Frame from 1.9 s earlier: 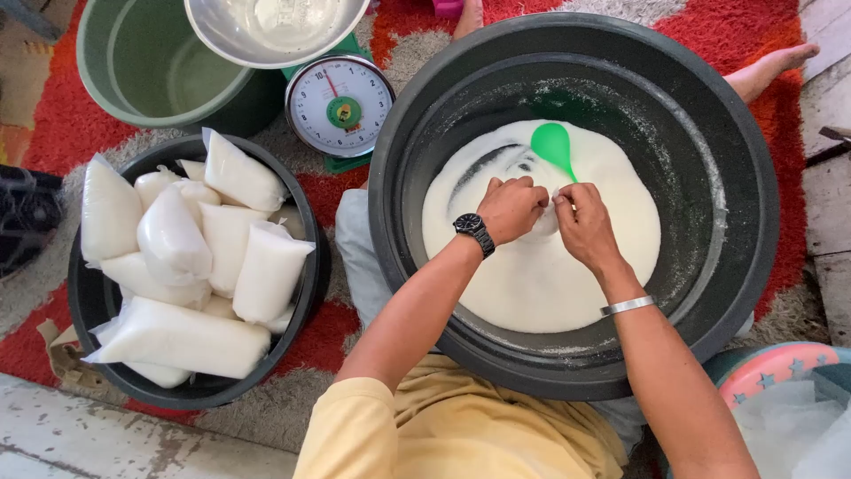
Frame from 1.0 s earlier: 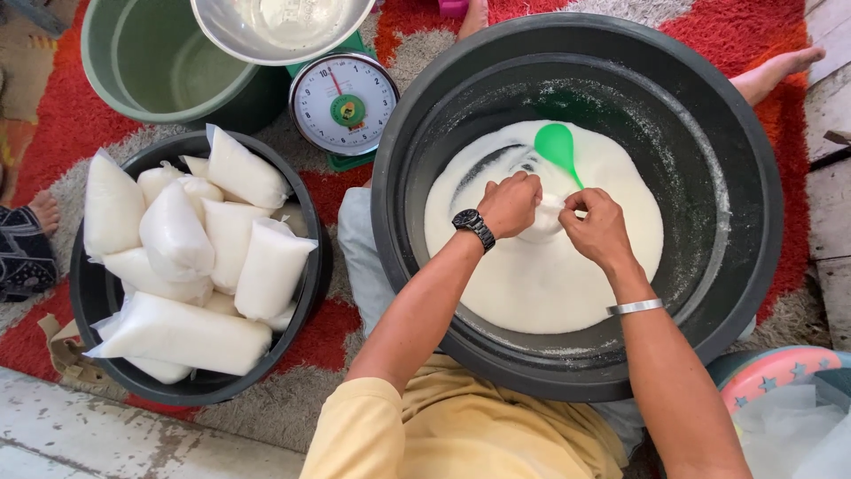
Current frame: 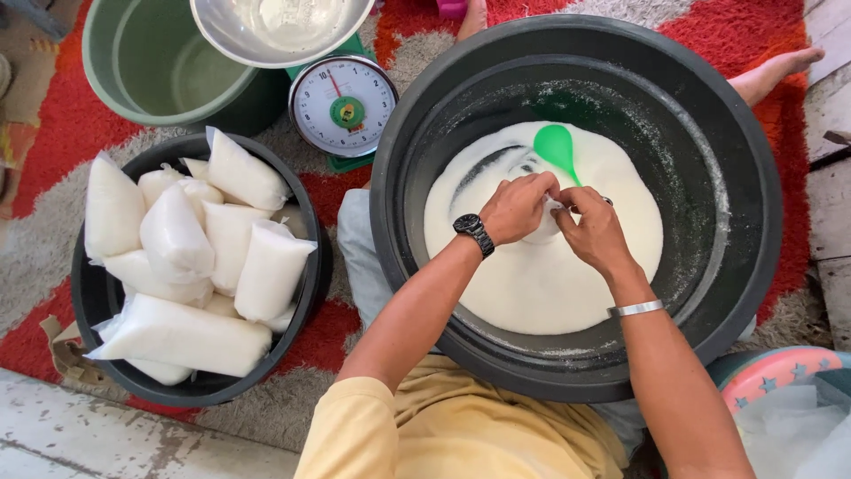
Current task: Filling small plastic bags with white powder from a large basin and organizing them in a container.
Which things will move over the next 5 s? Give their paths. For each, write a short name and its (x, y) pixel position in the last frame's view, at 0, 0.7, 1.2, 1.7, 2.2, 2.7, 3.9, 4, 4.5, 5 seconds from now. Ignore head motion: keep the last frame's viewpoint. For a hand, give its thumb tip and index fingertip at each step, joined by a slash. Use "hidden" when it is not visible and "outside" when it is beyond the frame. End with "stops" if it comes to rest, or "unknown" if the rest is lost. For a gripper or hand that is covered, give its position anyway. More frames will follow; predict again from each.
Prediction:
clear plastic bag of white powder: (547, 224) (546, 221) (549, 217) (553, 209) (555, 195) (559, 218) (594, 182) stops
left hand: (542, 197)/(549, 196) (543, 192)/(551, 187) (544, 185)/(542, 188) (534, 190)/(546, 186) (529, 172)/(544, 167) (564, 210)/(551, 211) (526, 159)/(523, 162) (526, 166)/(523, 166) (520, 168)/(526, 162) (519, 167)/(525, 161)
right hand: (559, 213)/(556, 202) (563, 207)/(561, 199) (572, 191)/(573, 188) (574, 190)/(573, 184) (582, 181)/(585, 177) (574, 189)/(585, 186) (594, 175)/(632, 167) (588, 176)/(635, 170) (604, 170)/(642, 174) (618, 166)/(644, 179)

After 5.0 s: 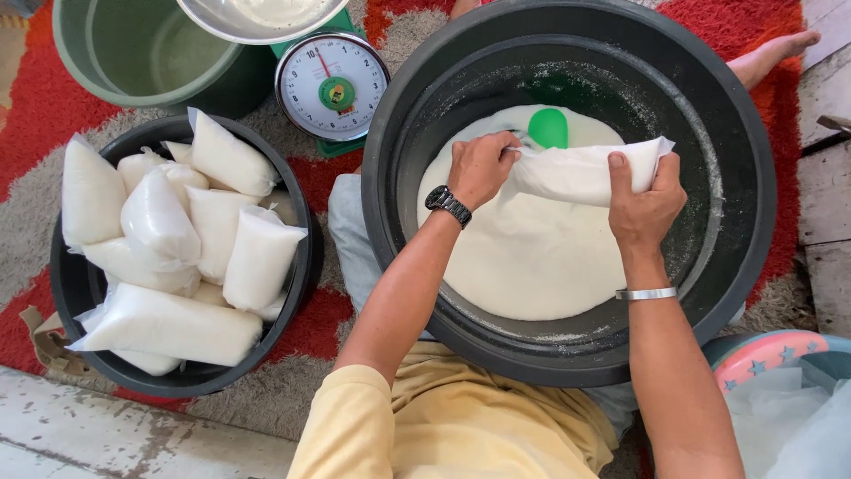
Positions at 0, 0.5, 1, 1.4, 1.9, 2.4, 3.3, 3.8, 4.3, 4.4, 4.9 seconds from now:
left hand: (513, 153)/(518, 147) (513, 153)/(516, 148) (511, 158)/(512, 153) (509, 160)/(511, 156) (511, 163)/(511, 158) (510, 163)/(509, 159) (507, 166)/(508, 163) (506, 168)/(507, 165) stops
right hand: (614, 152)/(639, 164) (637, 151)/(640, 169) (636, 150)/(637, 169) (642, 151)/(639, 172) (640, 151)/(635, 171) (637, 150)/(633, 177) (630, 150)/(630, 187) (623, 150)/(627, 189) (618, 151)/(623, 186) stops

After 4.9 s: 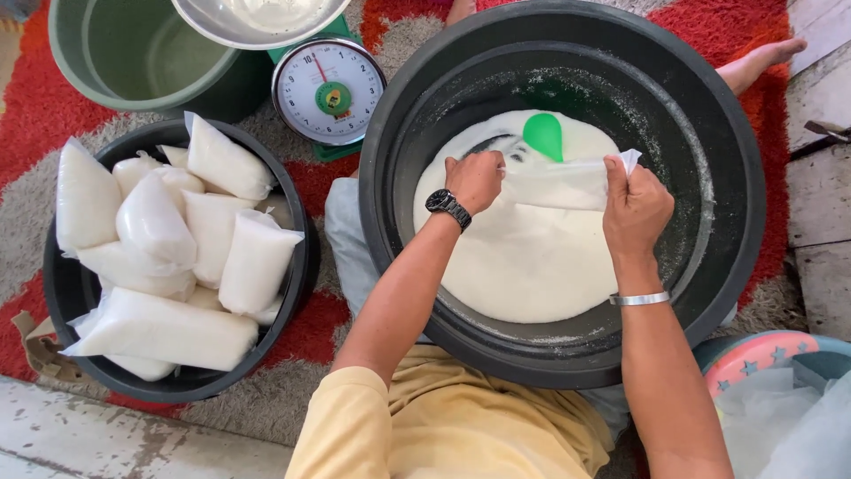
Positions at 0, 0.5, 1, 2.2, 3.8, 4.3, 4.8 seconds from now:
clear plastic bag of white powder: (566, 184) (561, 184) (557, 197) (566, 205) hidden hidden hidden
clear plastic bag of white powder: (154, 224) (154, 224) (154, 224) (154, 224) (152, 224) (141, 226) (303, 209)
left hand: (501, 174)/(500, 173) (496, 178)/(501, 178) (489, 193)/(499, 195) (525, 200)/(528, 186) (199, 238)/(115, 231) (157, 232)/(83, 227) (305, 233)/(247, 167)
right hand: (610, 156)/(619, 194) (594, 159)/(615, 197) (580, 166)/(603, 199) (593, 173)/(601, 193) unknown

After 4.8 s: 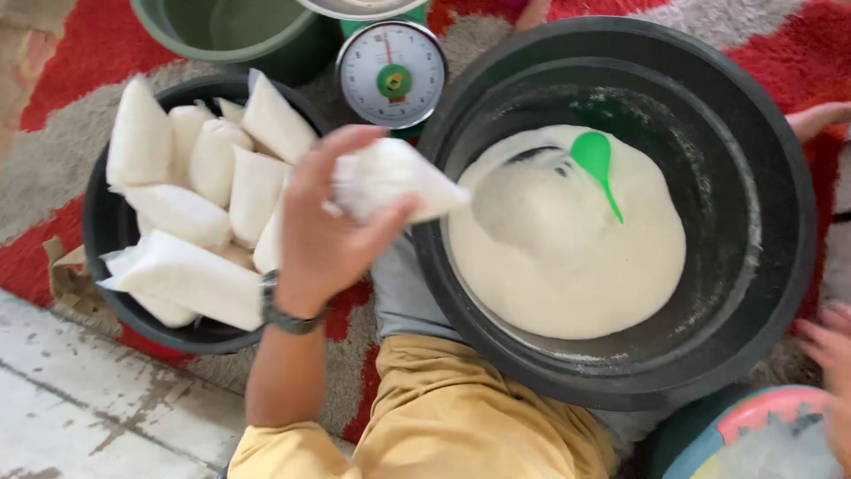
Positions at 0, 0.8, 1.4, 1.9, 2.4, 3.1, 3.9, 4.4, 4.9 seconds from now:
clear plastic bag of white powder: (394, 184) (583, 208) (585, 211) (583, 216) (580, 226) (581, 223) (577, 227) stops
left hand: (407, 206)/(375, 132) (575, 213)/(585, 187) (582, 194)/(579, 195) (582, 193)/(580, 197) (576, 207)/(578, 213) (571, 213)/(571, 208) stops
right hand: (815, 373)/(808, 324) (562, 235)/(588, 192) (564, 234)/(589, 195) (597, 206)/(595, 195) (587, 213)/(587, 202) (587, 211)/(585, 203) (583, 214)/(584, 208) stops

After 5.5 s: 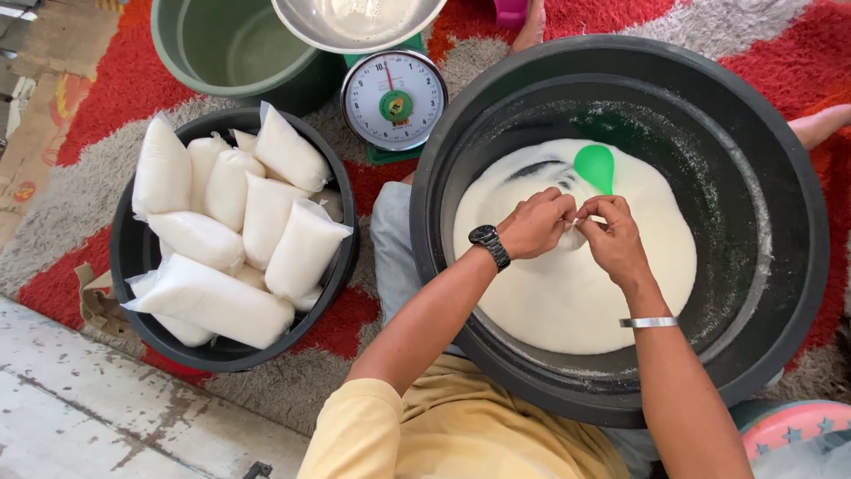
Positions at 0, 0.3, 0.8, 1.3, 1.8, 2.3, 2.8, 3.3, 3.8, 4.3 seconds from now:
left hand: (565, 222)/(566, 220) (566, 222)/(566, 219) (571, 227)/(564, 224) (570, 229)/(566, 224) (561, 221)/(567, 214) (563, 223)/(563, 220) (568, 222)/(570, 209) (574, 209)/(577, 206) (572, 208)/(578, 205) (574, 230)/(592, 172)
right hand: (580, 223)/(578, 219) (578, 223)/(578, 216) (579, 222)/(579, 218) (585, 221)/(589, 216) (575, 233)/(582, 225) (589, 231)/(591, 228) (598, 230)/(601, 222) (598, 224)/(597, 208) (609, 211)/(609, 208) (603, 217)/(605, 209)

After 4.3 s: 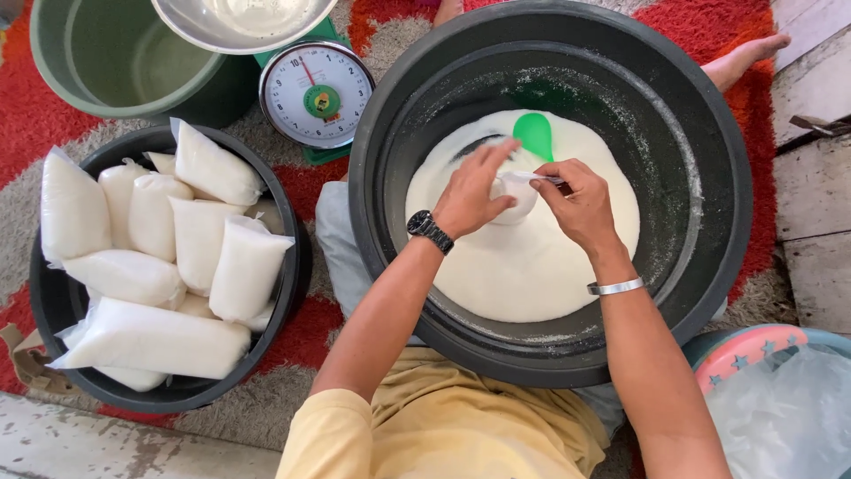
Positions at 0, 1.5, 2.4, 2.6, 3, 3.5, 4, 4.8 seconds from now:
clear plastic bag of white powder: (516, 197) (527, 182) (573, 170) stops
left hand: (511, 201)/(518, 140) (517, 158)/(518, 151) (502, 164)/(506, 167) stops
right hand: (536, 184)/(536, 175) (569, 138)/(538, 162) (593, 138)/(631, 150) (604, 135)/(631, 152) (622, 133)/(633, 153) (629, 134)/(633, 158) (627, 133)/(636, 163) (623, 134)/(634, 171)

